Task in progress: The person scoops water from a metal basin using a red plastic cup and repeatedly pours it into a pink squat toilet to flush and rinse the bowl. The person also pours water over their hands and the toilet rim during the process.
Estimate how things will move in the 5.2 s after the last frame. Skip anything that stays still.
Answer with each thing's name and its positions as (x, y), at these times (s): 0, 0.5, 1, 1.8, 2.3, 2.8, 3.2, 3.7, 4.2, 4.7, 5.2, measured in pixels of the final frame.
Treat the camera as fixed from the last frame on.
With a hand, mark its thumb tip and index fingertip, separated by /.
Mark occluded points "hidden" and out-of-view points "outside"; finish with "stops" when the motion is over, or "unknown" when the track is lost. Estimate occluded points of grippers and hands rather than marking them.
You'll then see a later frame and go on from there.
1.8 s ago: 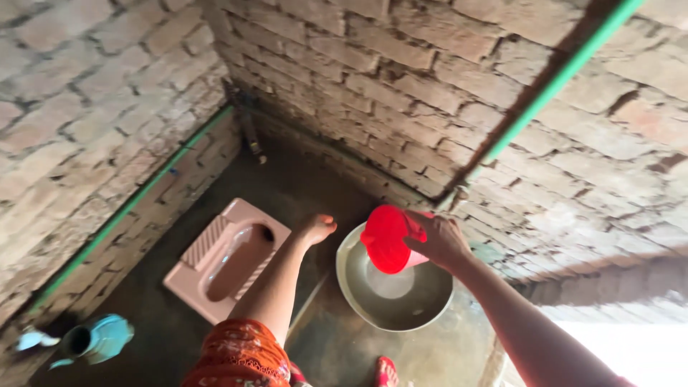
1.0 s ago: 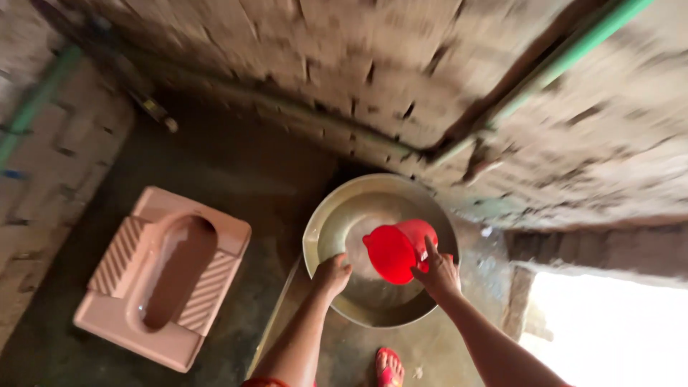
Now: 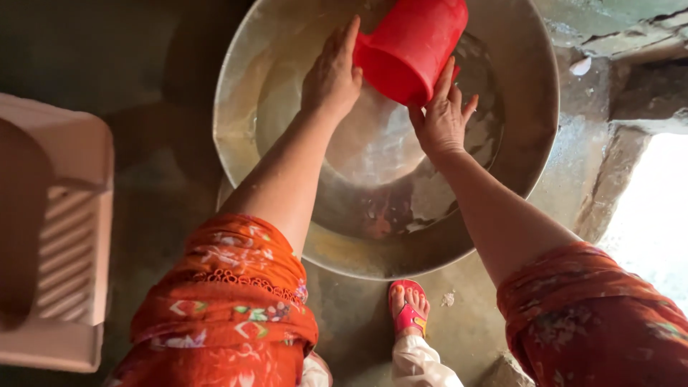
red plastic cup: (412, 48) (401, 71) (361, 156) outside hidden hidden hidden hidden hidden hidden hidden
left hand: (358, 69)/(351, 13) (351, 88)/(345, 79) (325, 153)/(315, 146) outside unknown
right hand: (409, 101)/(456, 60) (408, 131)/(444, 86) (384, 198)/(405, 155) outside unknown

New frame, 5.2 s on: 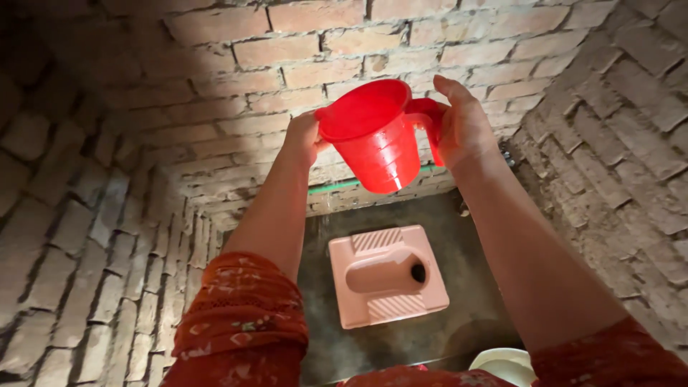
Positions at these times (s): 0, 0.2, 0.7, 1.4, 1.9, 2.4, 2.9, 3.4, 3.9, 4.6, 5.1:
red plastic cup: (373, 134) (383, 129) (408, 117) (422, 118) (440, 119) (456, 120) (478, 126) (491, 129) (483, 130) (446, 135) (425, 141)
left hand: (327, 110)/(331, 109) (333, 109)/(338, 108) (351, 103)/(357, 96) (368, 103)/(376, 94) (390, 102)/(395, 96) (407, 101)/(412, 96) (429, 106)/(432, 103) (440, 109)/(444, 105) (430, 111)/(436, 109) (393, 117)/(400, 113) (373, 124)/(380, 123)
right hand: (442, 81)/(433, 83) (456, 72)/(445, 75) (483, 60)/(471, 62) (498, 59)/(485, 64) (520, 65)/(507, 70) (541, 70)/(530, 69) (566, 77)/(555, 78) (589, 80)/(575, 80) (575, 81)/(562, 81) (521, 86)/(513, 85) (493, 94)/(488, 92)

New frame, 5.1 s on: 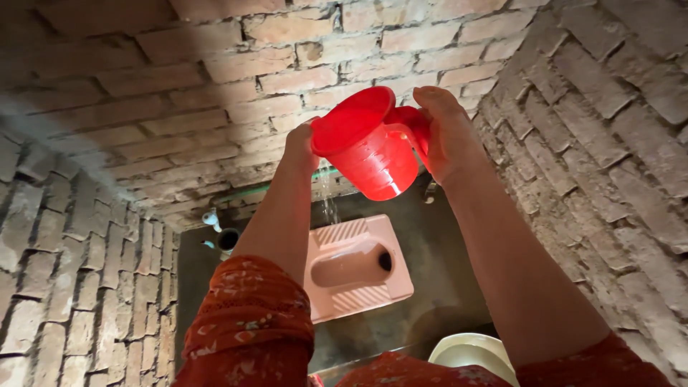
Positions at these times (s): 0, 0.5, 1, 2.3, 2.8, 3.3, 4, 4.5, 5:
red plastic cup: (367, 142) (344, 153) (327, 177) (342, 220) (380, 235) (424, 237) (493, 241) (528, 243) (546, 231)
left hand: (317, 124)/(324, 123) (300, 133)/(302, 133) (286, 155)/(281, 159) (284, 207)/(289, 191) (314, 224)/(323, 208) (355, 222)/(361, 207) (420, 221)/(428, 208) (458, 217)/(463, 210) (476, 196)/(484, 193)
right hand: (421, 94)/(418, 92) (393, 105)/(391, 104) (375, 139)/(371, 130) (395, 179)/(390, 169) (449, 195)/(443, 189) (510, 202)/(499, 191) (610, 217)/(594, 199) (659, 225)/(641, 211) (679, 217)/(668, 210)

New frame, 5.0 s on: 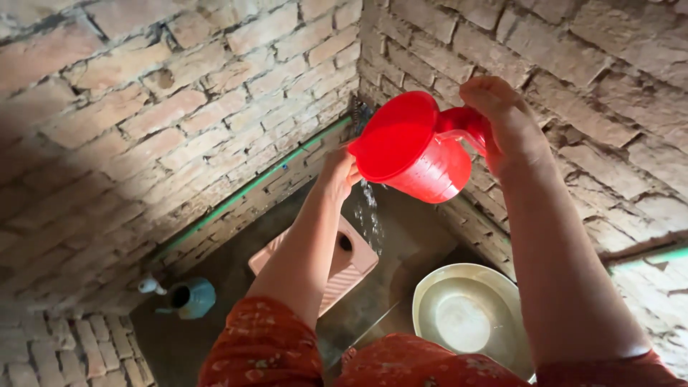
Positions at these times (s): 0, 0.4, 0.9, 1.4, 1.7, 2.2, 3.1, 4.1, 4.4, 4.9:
red plastic cup: (411, 147) (414, 131) (401, 99) (372, 84) (347, 92) (302, 106) (257, 140) (225, 180) (195, 189) (224, 167)
left hand: (358, 143)/(365, 138) (365, 129)/(370, 126) (351, 105)/(357, 106) (317, 99)/(322, 92) (296, 111)/(300, 105) (257, 120)/(264, 121) (210, 159)/(217, 157) (186, 202)/(193, 199) (180, 212)/(184, 211) (192, 214)/(195, 204)
right hand: (468, 90)/(463, 89) (464, 69)/(462, 67) (441, 34)/(441, 32) (398, 20)/(402, 12) (363, 29)/(368, 23) (299, 44)/(306, 36) (234, 96)/(243, 76) (189, 159)/(189, 122) (181, 161)/(183, 126) (211, 143)/(212, 112)

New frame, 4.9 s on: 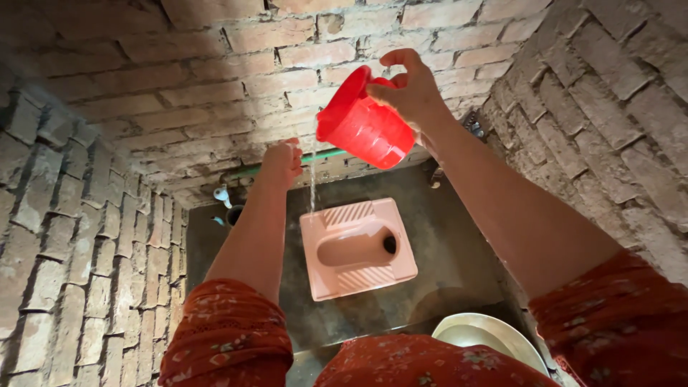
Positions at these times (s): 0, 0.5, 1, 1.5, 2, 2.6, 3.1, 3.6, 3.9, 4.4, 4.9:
red plastic cup: (365, 120) (393, 106) (421, 96) (448, 94) (480, 105) (523, 128) (544, 164) (549, 201) (536, 215) (512, 234) (458, 247)
left hand: (292, 148)/(297, 140) (299, 148)/(305, 140) (311, 143)/(315, 138) (318, 145)/(322, 137) (327, 149)/(332, 141) (357, 150)/(361, 144) (367, 163)/(371, 156) (366, 184)/(369, 180) (364, 203)/(367, 198) (350, 229)/(352, 221) (327, 238)/(328, 232)
right hand: (369, 93)/(382, 63) (398, 77)/(414, 48) (430, 67)/(449, 40) (461, 64)/(483, 35) (496, 78)/(522, 51) (542, 105)/(573, 79) (564, 147)/(601, 115) (568, 192)/(600, 152) (554, 211)/(569, 175) (524, 232)/(532, 197) (469, 250)/(471, 210)

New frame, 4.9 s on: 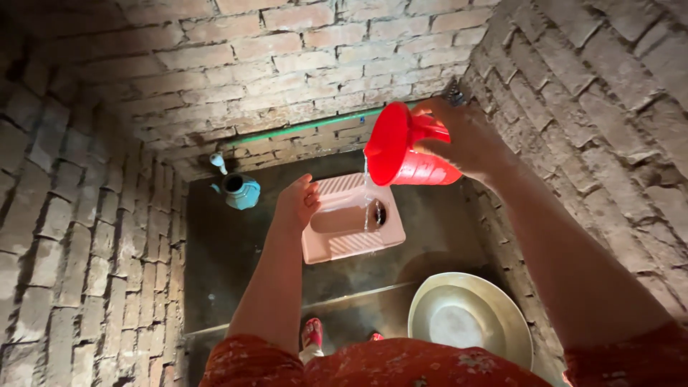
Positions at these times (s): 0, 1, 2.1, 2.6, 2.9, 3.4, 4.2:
red plastic cup: (409, 147) (271, 115) (286, 53) (328, 23) (332, 14) outside (395, 55)
left hand: (309, 179)/(311, 176) (260, 166)/(265, 162) (252, 158)/(257, 152) (251, 158)/(256, 153) (252, 159)/(257, 153) (252, 160)/(257, 154) (273, 163)/(278, 158)
right hand: (417, 148)/(418, 112) (277, 118)/(271, 83) (285, 55)/(283, 20) (324, 31)/outside (332, 24)/outside (330, 8)/outside (401, 67)/(410, 40)

